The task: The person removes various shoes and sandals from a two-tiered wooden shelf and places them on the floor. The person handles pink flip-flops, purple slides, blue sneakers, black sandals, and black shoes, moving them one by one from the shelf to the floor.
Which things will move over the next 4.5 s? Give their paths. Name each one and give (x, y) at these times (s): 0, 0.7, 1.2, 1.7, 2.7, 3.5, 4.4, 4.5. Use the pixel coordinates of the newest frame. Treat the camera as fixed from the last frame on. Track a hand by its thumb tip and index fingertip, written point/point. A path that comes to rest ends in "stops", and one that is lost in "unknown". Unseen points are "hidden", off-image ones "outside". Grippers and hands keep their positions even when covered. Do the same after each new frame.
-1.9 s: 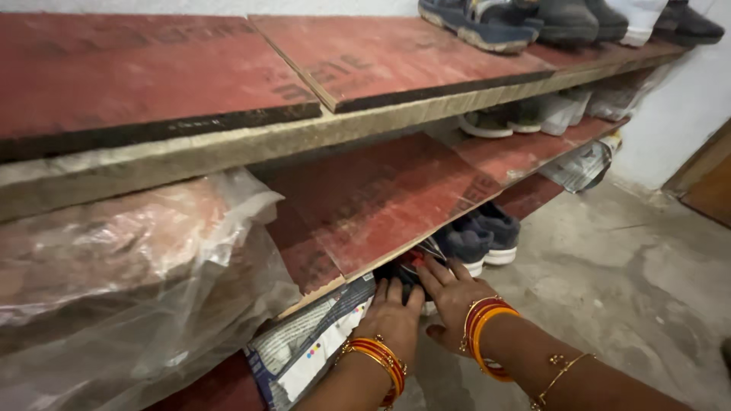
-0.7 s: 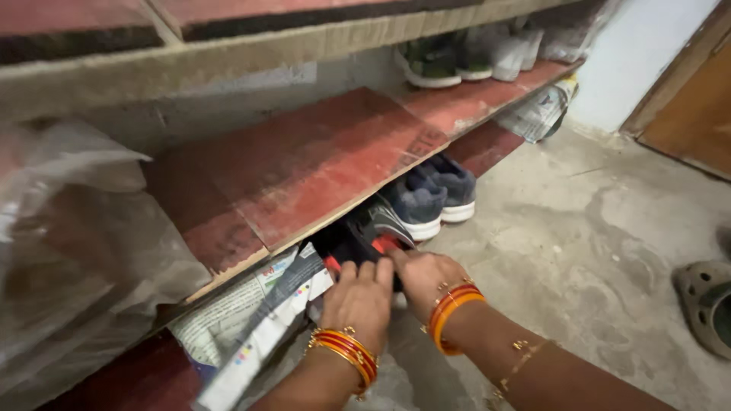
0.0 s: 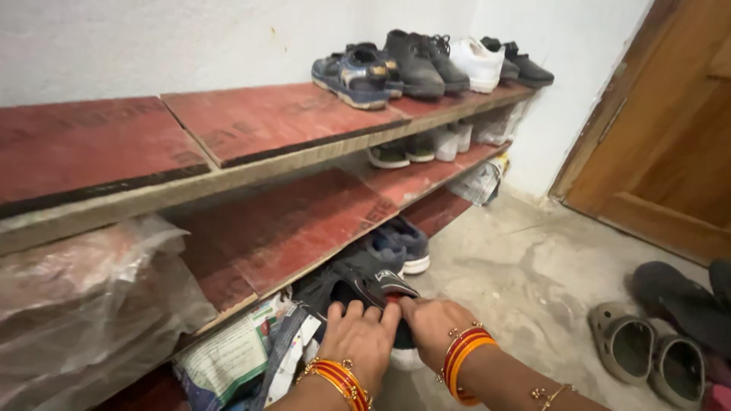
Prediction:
black sneaker with white sole and red lining: (320, 296) (329, 300) (423, 278) (662, 273) outside outside outside outside
black sneaker with white sole and red lining: (377, 285) (408, 289) (531, 272) outside hidden outside outside outside
left hand: (369, 367)/(388, 316) (406, 349)/(427, 303) (517, 365)/(540, 299) outside outside outside outside outside
right hand: (421, 321)/(406, 305) (465, 335)/(445, 311) (592, 334)/(564, 301) outside unknown

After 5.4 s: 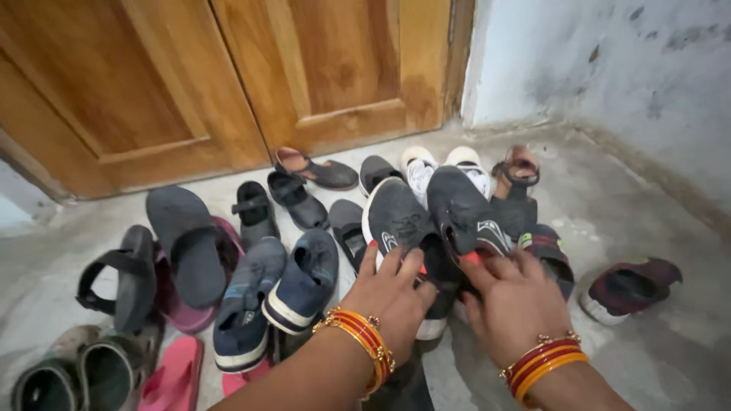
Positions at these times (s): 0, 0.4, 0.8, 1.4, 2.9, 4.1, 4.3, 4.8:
black sneaker with white sole and red lining: (401, 237) (413, 250) (413, 250) (413, 250) hidden hidden hidden hidden
left hand: (402, 326)/(422, 289) (395, 343)/(407, 311) (364, 359)/(388, 312) outside/(65, 347) unknown
right hand: (465, 300)/(460, 253) (478, 320)/(469, 273) (475, 316)/(471, 267) (302, 279)/(313, 189) outside outside unknown

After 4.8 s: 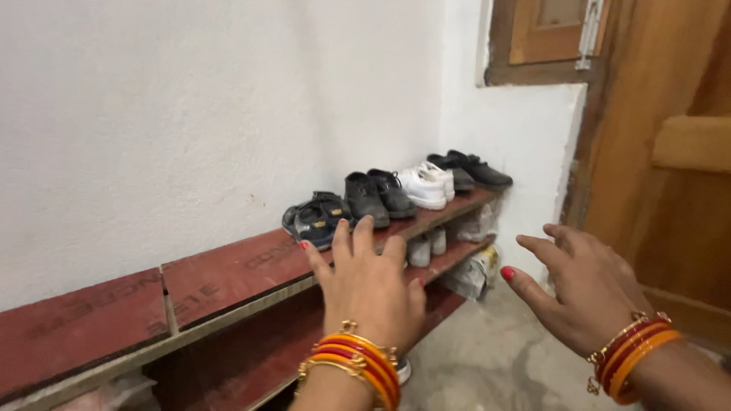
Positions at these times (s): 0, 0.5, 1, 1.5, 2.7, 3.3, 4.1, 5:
dusty blue-grey sneaker: (381, 350) (381, 350) (381, 350) (381, 350) (381, 350) (383, 347) (405, 348) (403, 351)
left hand: (416, 286)/(397, 242) (481, 277)/(455, 235) (526, 299)/(502, 262) (502, 302)/(489, 262) (385, 402)/(381, 380) (373, 398)/(373, 374) (383, 388)/(381, 363) (383, 381)/(381, 365)
right hand: (512, 276)/(521, 235) (559, 244)/(562, 223) (582, 262)/(580, 242) (606, 283)/(606, 255) (416, 381)/(406, 347) (404, 387)/(392, 347) (423, 394)/(420, 372) (426, 399)/(419, 383)

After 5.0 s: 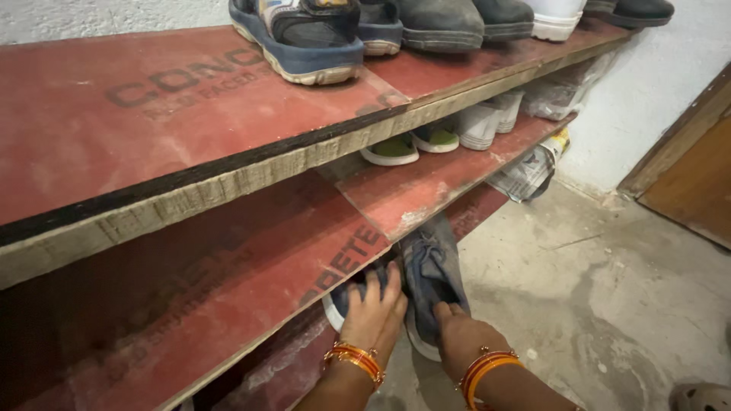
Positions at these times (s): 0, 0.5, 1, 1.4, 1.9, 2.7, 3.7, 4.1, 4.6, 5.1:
dusty blue-grey sneaker: (360, 288) (361, 289) (395, 268) (468, 251) (589, 279) (586, 282) (578, 289) stops
dusty blue-grey sneaker: (434, 282) (431, 284) (459, 277) (554, 284) (697, 325) (701, 320) (626, 341) stops
left hand: (393, 312)/(392, 288) (383, 302)/(385, 267) (409, 329)/(428, 302) (501, 347)/(520, 316) (616, 359)/(629, 347) (596, 353)/(616, 331) (389, 306)/(386, 275) (359, 306)/(348, 276) (318, 253)/(299, 231) (290, 232)/(259, 215)
right hand: (454, 343)/(443, 318) (451, 341)/(445, 321) (486, 328)/(477, 315) (564, 346)/(559, 336) (662, 378)/(662, 369) (642, 370)/(645, 351) (441, 355)/(437, 304) (391, 358)/(387, 306) (361, 370)/(363, 333) (358, 376)/(357, 329)

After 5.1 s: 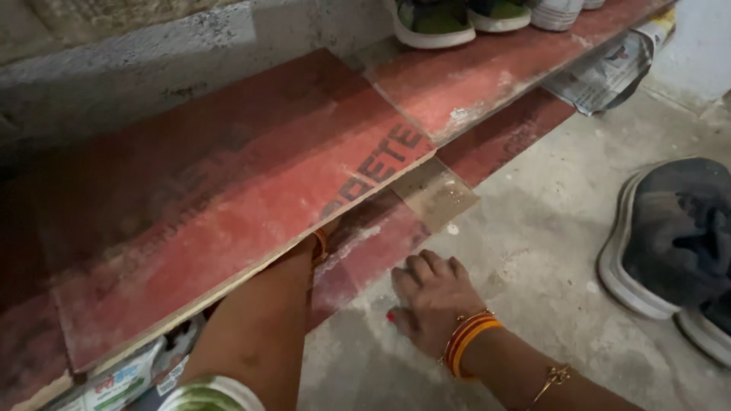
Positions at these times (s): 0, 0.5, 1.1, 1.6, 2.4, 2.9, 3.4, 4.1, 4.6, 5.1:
left hand: (323, 160)/(289, 141) (402, 211)/(365, 186) (469, 290)/(445, 230) (499, 155)/(513, 29) outside outside outside outside outside outside
right hand: (396, 319)/(397, 270) (412, 322)/(411, 264) (490, 308)/(476, 237) (483, 161)/(474, 87) outside outside outside outside outside outside

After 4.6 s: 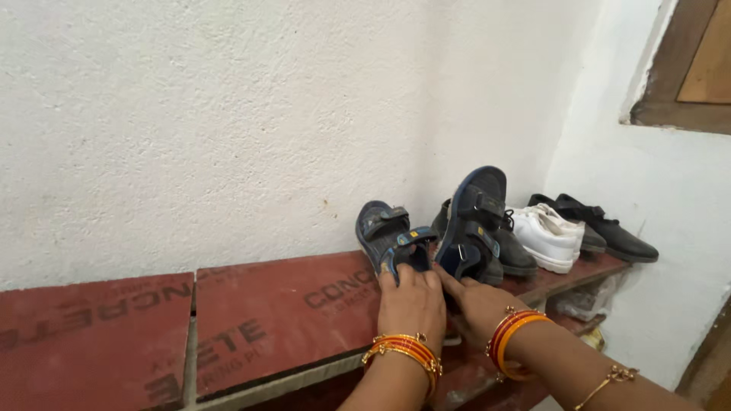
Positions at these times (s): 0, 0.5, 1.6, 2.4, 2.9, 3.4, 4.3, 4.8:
blue and black strap sandal: (393, 240) (390, 245) (481, 239) outside outside outside outside outside
blue and black strap sandal: (472, 225) (468, 227) (542, 269) outside outside hidden outside outside
left hand: (433, 297)/(422, 278) (435, 298)/(424, 277) (539, 321)/(535, 302) outside outside outside outside outside
right hand: (452, 319)/(437, 262) (454, 326)/(435, 262) (602, 352)/(559, 284) outside unknown

